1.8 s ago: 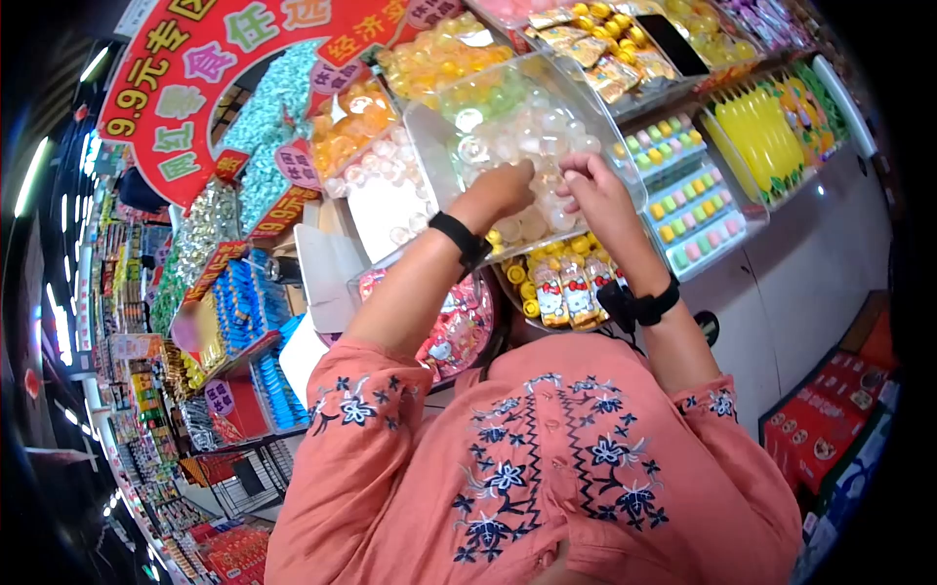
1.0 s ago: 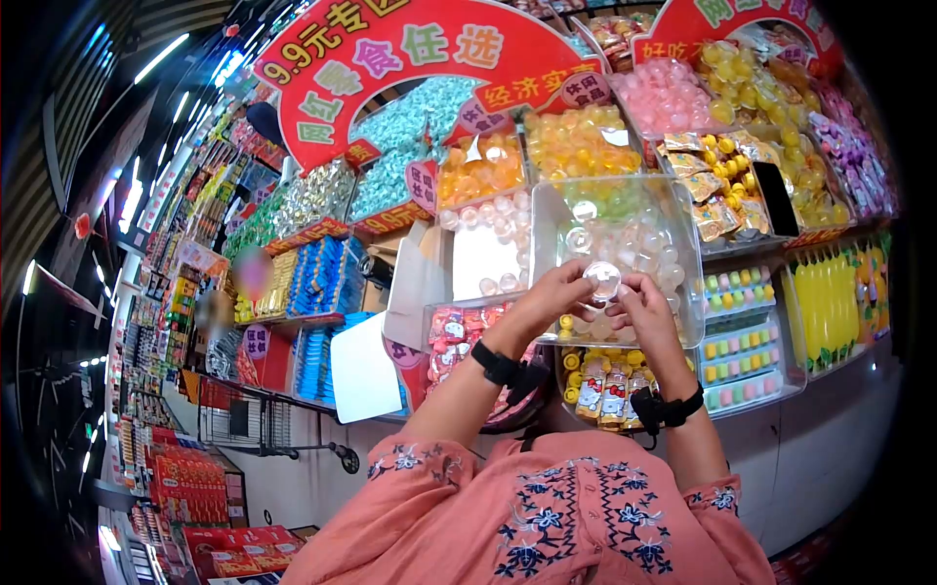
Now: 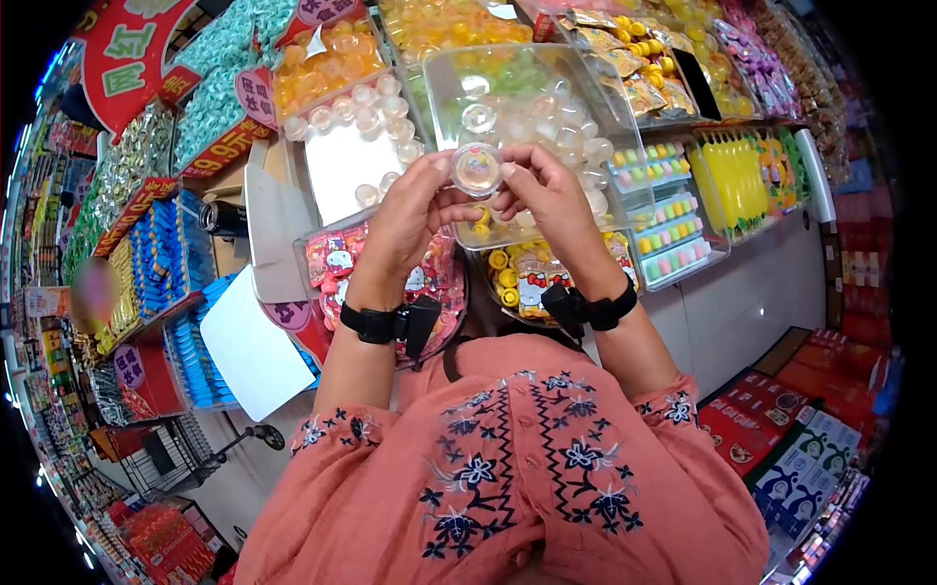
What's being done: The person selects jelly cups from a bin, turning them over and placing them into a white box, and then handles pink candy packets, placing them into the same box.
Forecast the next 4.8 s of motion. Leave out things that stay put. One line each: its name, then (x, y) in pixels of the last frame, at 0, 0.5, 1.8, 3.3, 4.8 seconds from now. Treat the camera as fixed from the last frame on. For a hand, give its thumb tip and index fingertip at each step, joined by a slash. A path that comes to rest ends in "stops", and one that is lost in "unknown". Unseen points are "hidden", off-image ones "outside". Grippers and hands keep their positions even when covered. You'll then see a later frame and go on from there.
clear pale pink jelly cup: (476, 168) (452, 173) hidden (290, 135) (290, 135)
clear pale pink jelly cup: hidden hidden hidden (547, 188) (484, 192)
left hand: (441, 159)/(465, 155) (418, 157)/(446, 151) (319, 112)/(306, 104) (437, 214)/(445, 206) (463, 236)/(442, 169)
right hand: (508, 167)/(495, 159) (472, 172)/(464, 165) (506, 182)/(499, 173) (547, 202)/(549, 175) (503, 166)/(468, 189)

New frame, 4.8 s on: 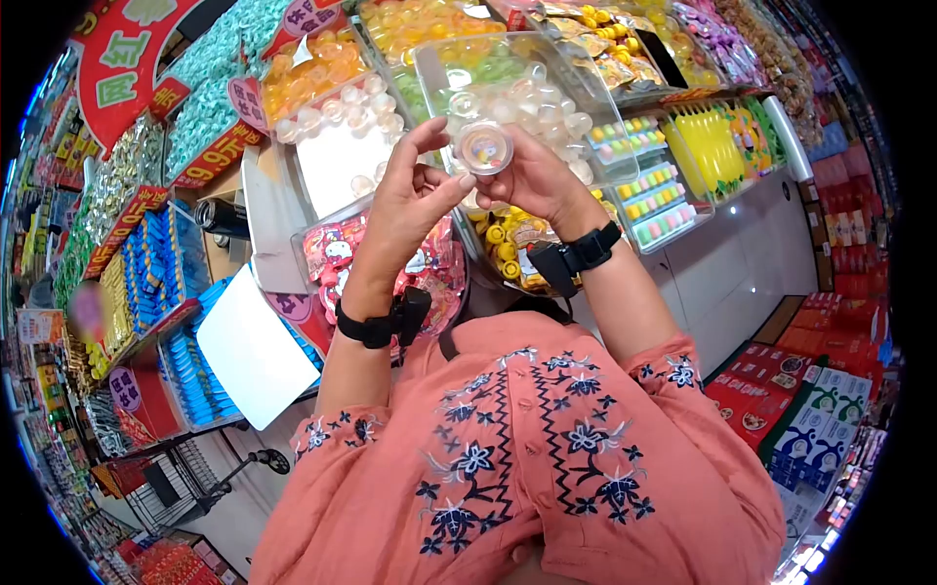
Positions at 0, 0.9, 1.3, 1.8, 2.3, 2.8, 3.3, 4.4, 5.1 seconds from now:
clear pale pink jelly cup: (483, 148) (437, 179) (426, 176) (416, 166) (416, 164) (424, 157) (420, 156) (310, 72) hidden
left hand: (470, 180)/(445, 125) (438, 207)/(418, 156) (434, 198)/(409, 149) (413, 190)/(401, 157) (415, 189)/(401, 157) (422, 183)/(407, 145) (421, 180)/(406, 144) (311, 75)/(307, 76) (329, 106)/(326, 89)
right hand: (498, 124)/(468, 145) (462, 152)/(435, 176) (458, 153)/(428, 163) (448, 169)/(430, 143) (444, 164)/(429, 144) (444, 161)/(431, 139) (439, 162)/(430, 141) (452, 122)/(436, 123) (462, 126)/(447, 129)

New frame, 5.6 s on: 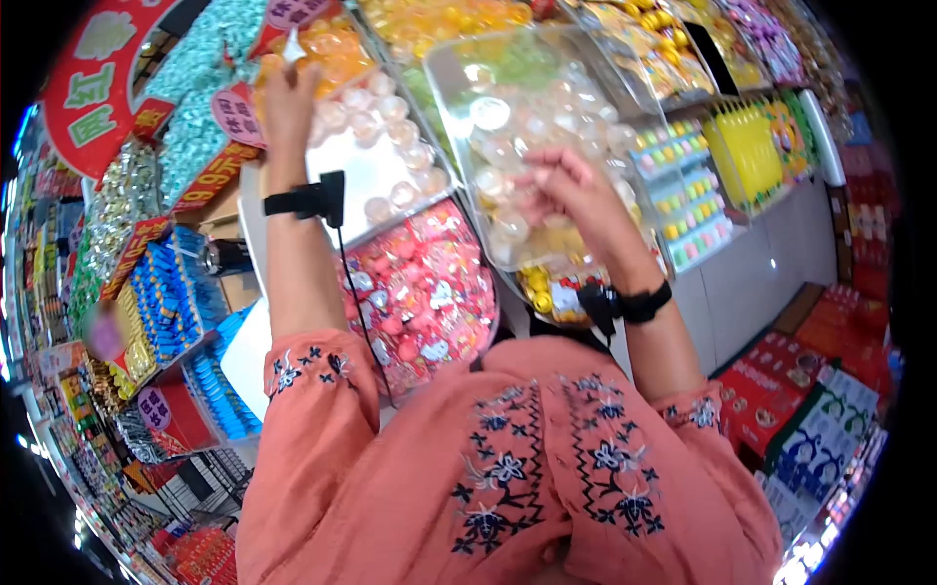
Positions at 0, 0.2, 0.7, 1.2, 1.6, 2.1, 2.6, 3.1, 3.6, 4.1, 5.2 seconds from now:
clear pale pink jelly cup: hidden hidden hidden hidden (492, 181) (494, 198) (483, 199) (471, 205) (462, 200) (440, 196) hidden
left hand: (316, 67)/(304, 64) (348, 59)/(340, 39) (466, 243)/(456, 214) (462, 252)/(458, 232) (478, 247)/(476, 229) (463, 248)/(463, 229) (467, 250)/(471, 224) (445, 253)/(455, 226) (459, 259)/(448, 220) (455, 254)/(422, 206) (313, 161)/(281, 165)
right hand: (542, 174)/(529, 160) (556, 185)/(551, 165) (504, 238)/(493, 215) (506, 233)/(512, 223) (505, 220)/(501, 208) (511, 218)/(499, 205) (522, 223)/(497, 204) (508, 234)/(482, 210) (496, 223)/(476, 204) (474, 227)/(458, 201) (494, 200)/(477, 185)

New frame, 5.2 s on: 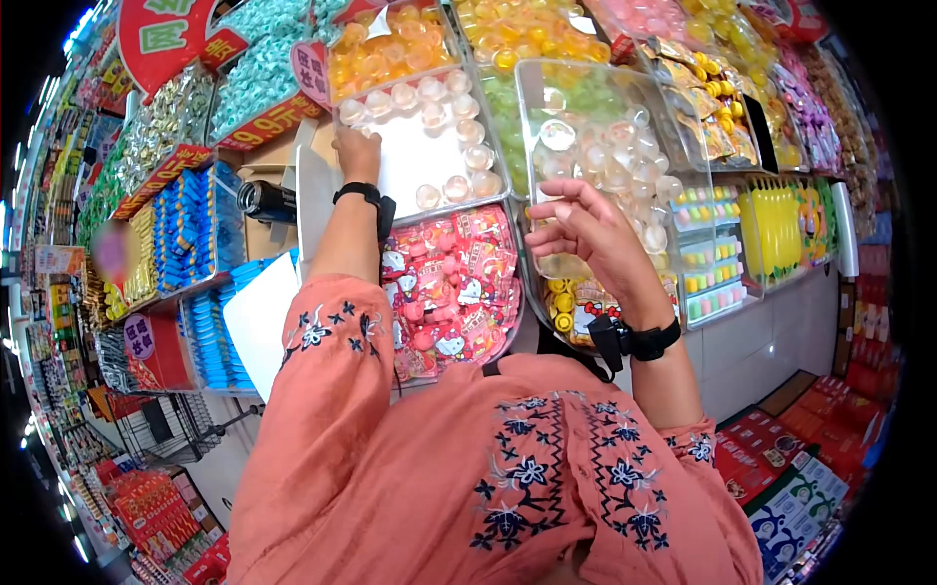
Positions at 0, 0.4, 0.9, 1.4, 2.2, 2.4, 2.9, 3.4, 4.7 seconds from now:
left hand: (376, 134)/(343, 130) (382, 138)/(353, 133) (401, 155)/(385, 145) (392, 151)/(374, 143) (427, 140)/(425, 131) (485, 199)/(487, 184) (592, 200)/(602, 170) (614, 172)/(625, 131) (572, 222)/(591, 203)
right hand: (565, 206)/(547, 192) (565, 203)/(546, 191) (566, 207)/(547, 196) (579, 216)/(558, 203) (658, 198)/(649, 178) (632, 215)/(626, 194) (623, 224)/(617, 209) (651, 222)/(645, 207) (618, 230)/(602, 205)

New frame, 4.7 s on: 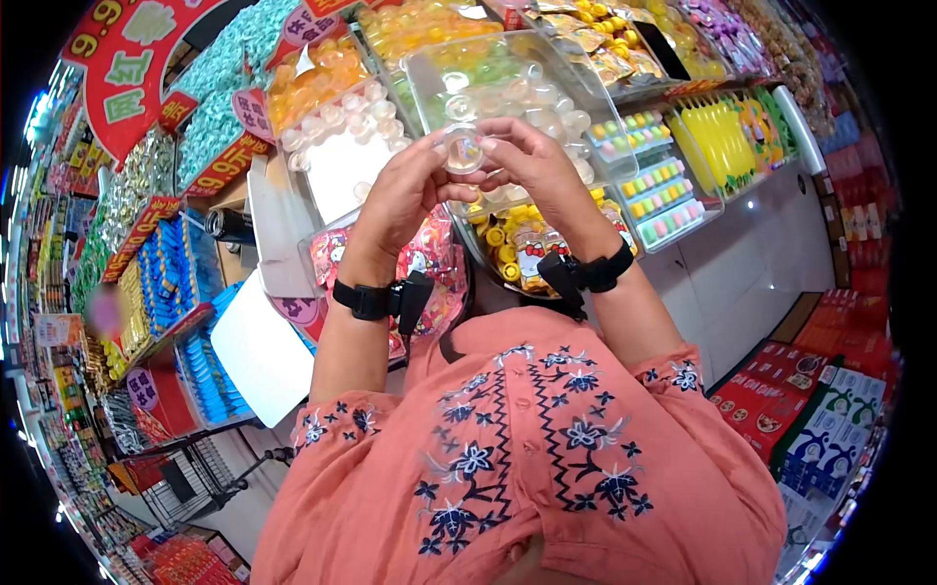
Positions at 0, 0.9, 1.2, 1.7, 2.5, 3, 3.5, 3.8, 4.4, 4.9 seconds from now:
clear pale pink jelly cup: (463, 149) (382, 139) (328, 140) (329, 142) hidden hidden (322, 148) stops
left hand: (441, 145)/(465, 133) (401, 148)/(376, 111) (336, 145)/(316, 128) (336, 146)/(320, 138) (321, 146)/(318, 143) (321, 139)/(303, 132) (424, 110)/(430, 112) (477, 163)/(479, 166) (471, 168)/(475, 174) (454, 172)/(461, 179)
right hand: (489, 142)/(477, 132) (435, 140)/(425, 135) (453, 139)/(445, 139) (471, 135)/(465, 134) (471, 138)/(465, 139) (490, 137)/(481, 137) (566, 118)/(561, 108) (534, 123)/(528, 97) (525, 134)/(519, 117) (503, 128)/(518, 107)

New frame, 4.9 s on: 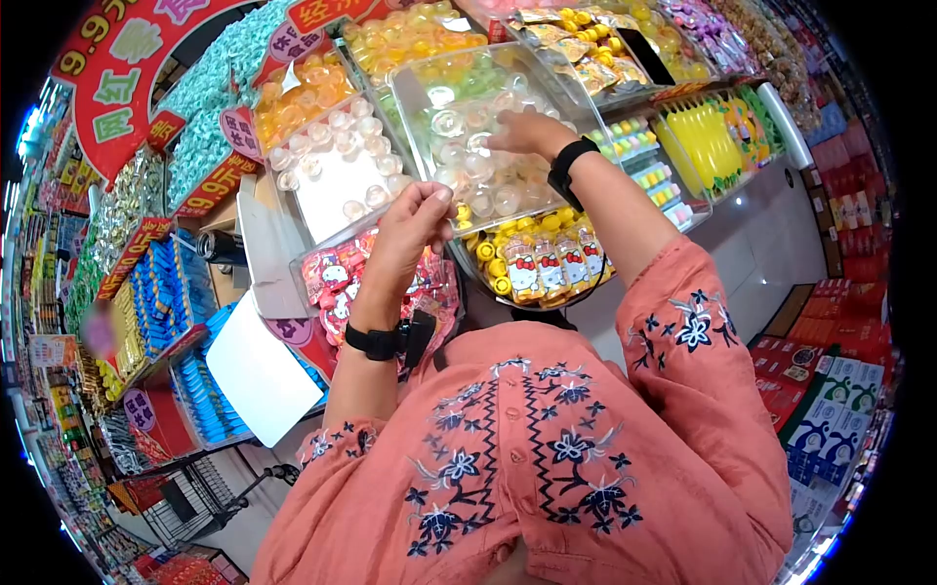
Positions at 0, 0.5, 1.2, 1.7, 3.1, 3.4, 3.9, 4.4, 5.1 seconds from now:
clear pale pink jelly cup: hidden (501, 114) (447, 154) (429, 174) hidden hidden hidden hidden hidden
left hand: (443, 192)/(450, 198) (425, 194)/(434, 196) (439, 185)/(418, 156) (441, 192)/(414, 151) (289, 167)/(276, 162) (288, 174)/(279, 169) (293, 171)/(274, 165) (326, 161)/(326, 147) (319, 165)/(317, 154)
right hand: (489, 143)/(504, 120) (493, 133)/(493, 127) (464, 138)/(437, 135) (439, 158)/(416, 157) (435, 156)/(422, 160) (446, 157)/(433, 161) (445, 163)/(432, 168) (444, 164)/(432, 171) (453, 164)/(440, 174)

